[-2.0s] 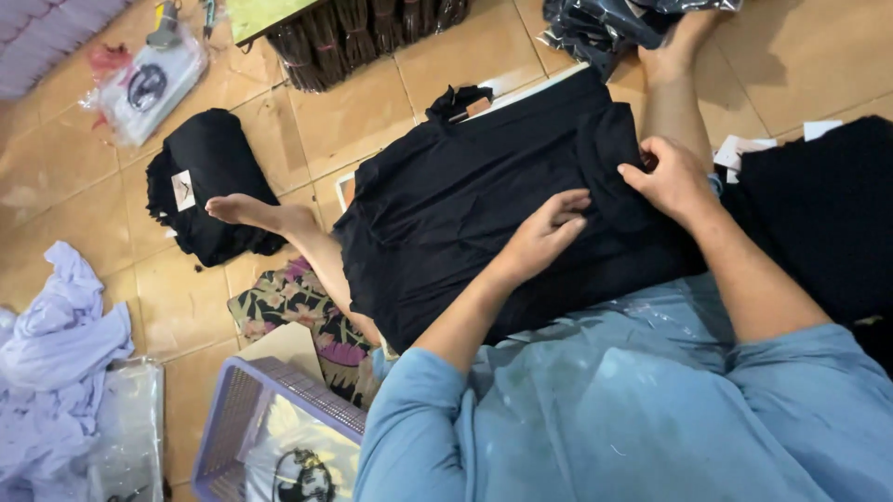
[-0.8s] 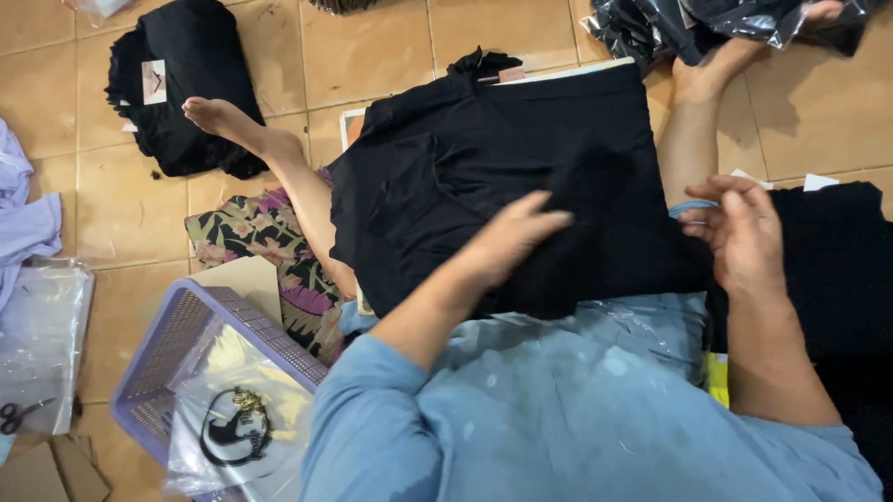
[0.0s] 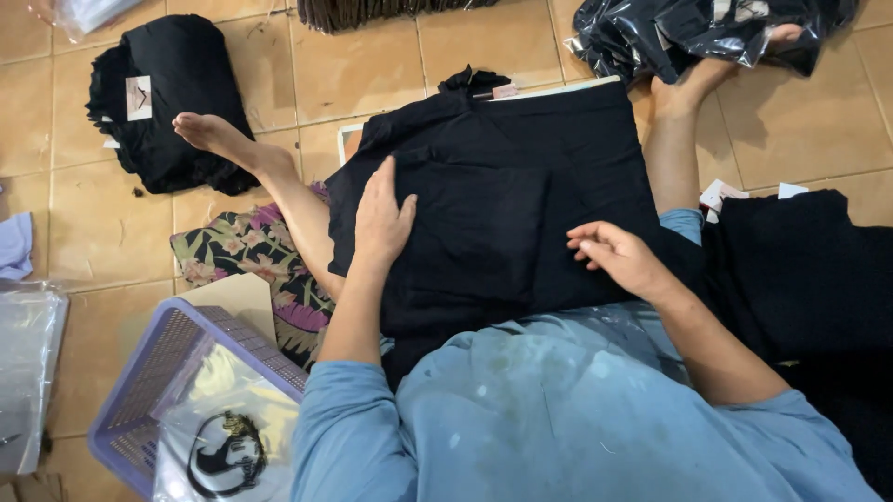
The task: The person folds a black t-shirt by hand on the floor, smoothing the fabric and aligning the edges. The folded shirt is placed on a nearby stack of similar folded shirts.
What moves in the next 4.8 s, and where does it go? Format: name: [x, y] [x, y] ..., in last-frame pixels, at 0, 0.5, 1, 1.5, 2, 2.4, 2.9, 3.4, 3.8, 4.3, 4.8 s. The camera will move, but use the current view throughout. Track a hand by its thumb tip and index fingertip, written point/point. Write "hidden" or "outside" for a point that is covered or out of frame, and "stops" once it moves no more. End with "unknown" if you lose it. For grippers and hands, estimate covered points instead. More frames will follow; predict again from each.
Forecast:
black t-shirt: [467, 234] [457, 229] [498, 232] [552, 235] [597, 231] [814, 250] [792, 252] stops
black t-shirt: [579, 160] [579, 160] [579, 160] [579, 160] [579, 160] [579, 160] [579, 160] [579, 160] [579, 160] [594, 213] [602, 199]
left hand: [412, 198]/[390, 156] [403, 213]/[382, 181] [447, 228]/[426, 204] [508, 243]/[492, 217] [576, 199]/[548, 166] [699, 176]/[695, 138] [397, 213]/[385, 179] [393, 226]/[370, 191] [393, 227]/[371, 192] [397, 199]/[378, 189] [377, 133]/[373, 139]
right hand: [584, 244]/[573, 232] [538, 242]/[540, 212] [573, 228]/[582, 207] [621, 245]/[632, 227] [701, 251]/[707, 226] [874, 307]/outside [887, 322]/outside [561, 236]/[564, 194] [598, 173]/[612, 135] [634, 108]/[633, 84] [857, 37]/outside

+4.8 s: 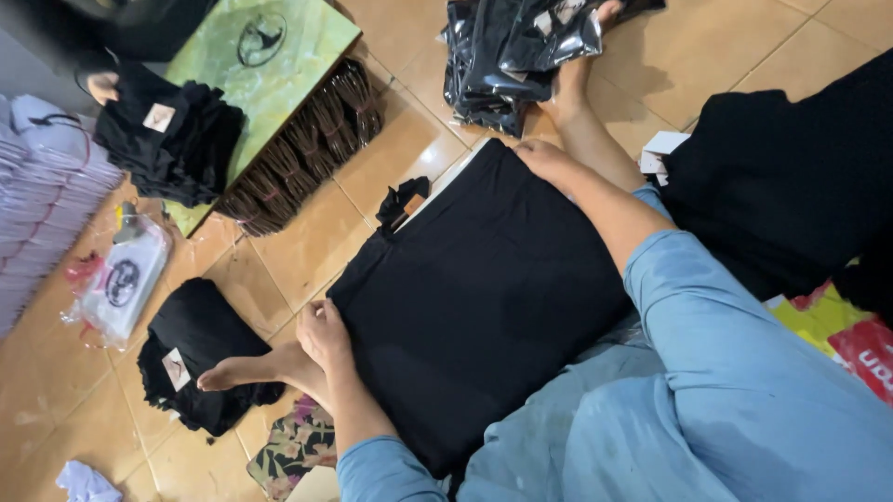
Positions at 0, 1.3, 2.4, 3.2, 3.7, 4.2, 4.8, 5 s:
black t-shirt: [474, 300] [473, 293] [492, 285] [506, 300] [440, 343] [436, 349] [480, 292] [466, 312]
left hand: [327, 304]/[328, 310] [317, 302]/[320, 298] [308, 303]/[311, 307] [367, 369]/[372, 363] [371, 367]/[372, 366] [374, 367]/[375, 367] [374, 363]/[362, 351] [367, 369]/[371, 358]
right hand: [613, 18]/outside [514, 157]/[515, 152] [535, 142]/[524, 133] [566, 177]/[544, 178] [389, 277]/[395, 269] [340, 282]/[347, 266] [422, 401]/[376, 391] [486, 348]/[471, 353]

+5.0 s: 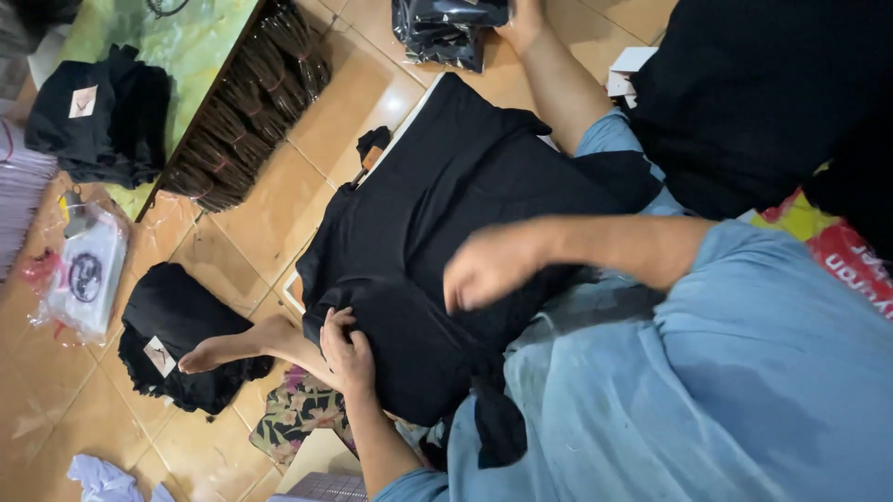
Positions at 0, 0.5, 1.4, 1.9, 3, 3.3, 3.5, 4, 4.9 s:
black t-shirt: [440, 265] [463, 258] [461, 266] [463, 264] [466, 268] [461, 269] stops
left hand: [351, 334]/[353, 323] [341, 338]/[344, 326] [342, 336]/[348, 331] [340, 335]/[347, 332] [346, 327]/[349, 330] [346, 329]/[349, 331] [346, 329]/[350, 331] [346, 330]/[349, 331] [335, 309]/[336, 307]
right hand: [466, 300]/[451, 306] [531, 106]/[526, 107] [573, 93]/[563, 84] [539, 91]/[532, 82] [553, 176]/[545, 161] [572, 159]/[572, 165] [567, 163]/[559, 150] [566, 184]/[580, 177] [518, 81]/[523, 78]

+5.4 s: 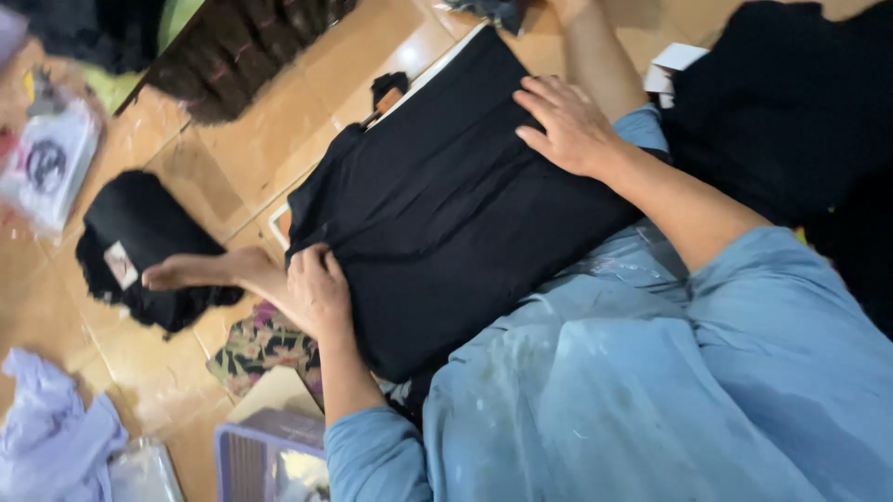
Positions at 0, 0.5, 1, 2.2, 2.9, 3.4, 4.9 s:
black t-shirt: [460, 223] [446, 228] [436, 225] [448, 229] [471, 241] [471, 239] [463, 224]
left hand: [325, 257]/[323, 248] [338, 363]/[345, 369] [405, 381]/[406, 385] [415, 426]/[408, 427] [343, 410]/[378, 377] [335, 344]/[353, 323] [335, 336]/[351, 319]
right hand: [521, 123]/[517, 87] [480, 257]/[454, 224] [461, 286]/[437, 260] [490, 334]/[463, 302] [666, 175]/[648, 164] [607, 104]/[610, 123] [473, 243]/[447, 226]

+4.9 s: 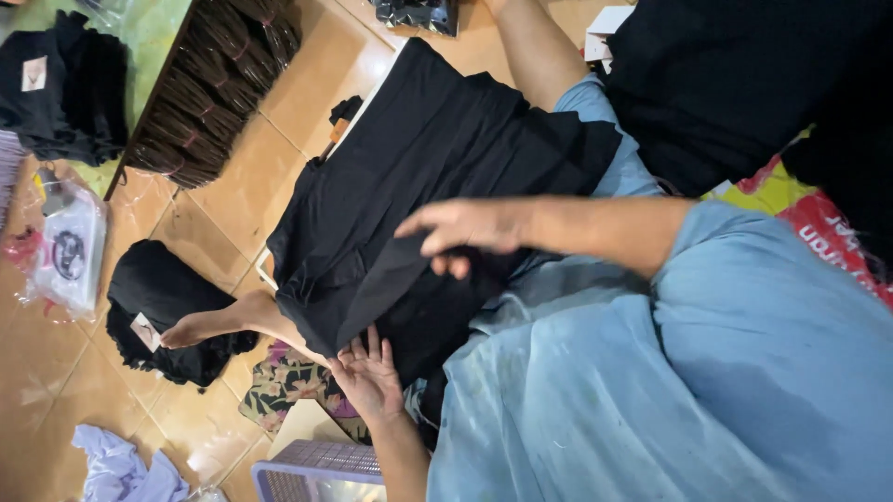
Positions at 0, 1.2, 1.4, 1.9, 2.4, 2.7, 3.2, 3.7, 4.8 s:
left hand: [331, 360]/[345, 342] [341, 358]/[354, 353] [342, 358]/[354, 352] [344, 356]/[354, 352] [346, 355]/[354, 351] [347, 356]/[354, 352] [349, 357]/[355, 352] [348, 356]/[357, 350] [388, 303]/[406, 287]
right hand: [426, 249]/[403, 237] [536, 157]/[549, 132] [544, 140]/[558, 140] [520, 88]/[529, 90] [512, 77]/[510, 63] [503, 78]/[502, 100] [523, 70]/[519, 65] [485, 139]/[466, 119] [500, 134]/[505, 112]

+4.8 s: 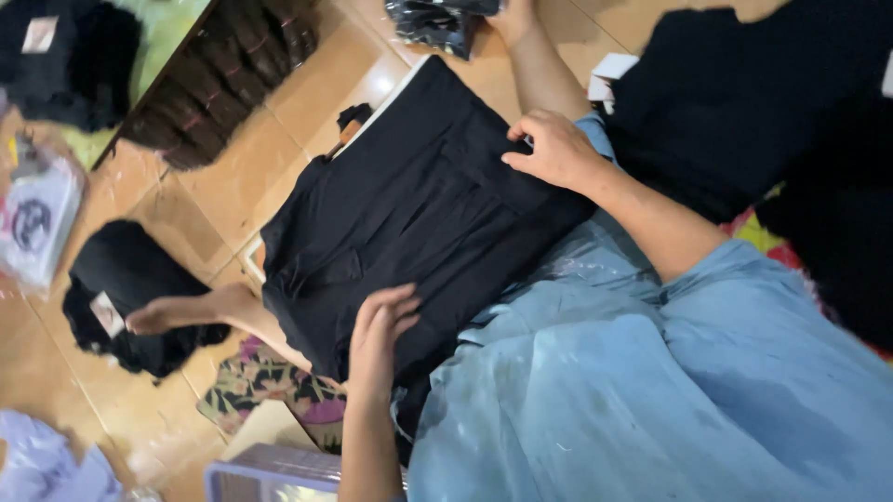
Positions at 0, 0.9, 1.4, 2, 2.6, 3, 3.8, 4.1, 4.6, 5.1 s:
black t-shirt: [419, 244] [386, 265] [410, 264] [410, 279] [403, 268] [431, 256] [517, 218] [711, 73] [721, 104] [721, 104]
left hand: [385, 305]/[403, 291] [466, 181]/[474, 165] [380, 274]/[387, 255] [332, 295]/[293, 275] [345, 297]/[319, 292] [381, 291]/[358, 285] [445, 248]/[423, 212] [573, 87]/[541, 29] [374, 273]/[350, 248] [359, 316]/[322, 298]
right hand: [506, 157]/[513, 138] [522, 151]/[515, 136] [542, 155]/[533, 152] [503, 227]/[487, 219] [467, 239]/[465, 211] [477, 225]/[466, 206] [591, 192]/[585, 168] [823, 84]/[844, 56] [867, 93]/outside [568, 162]/[564, 127]

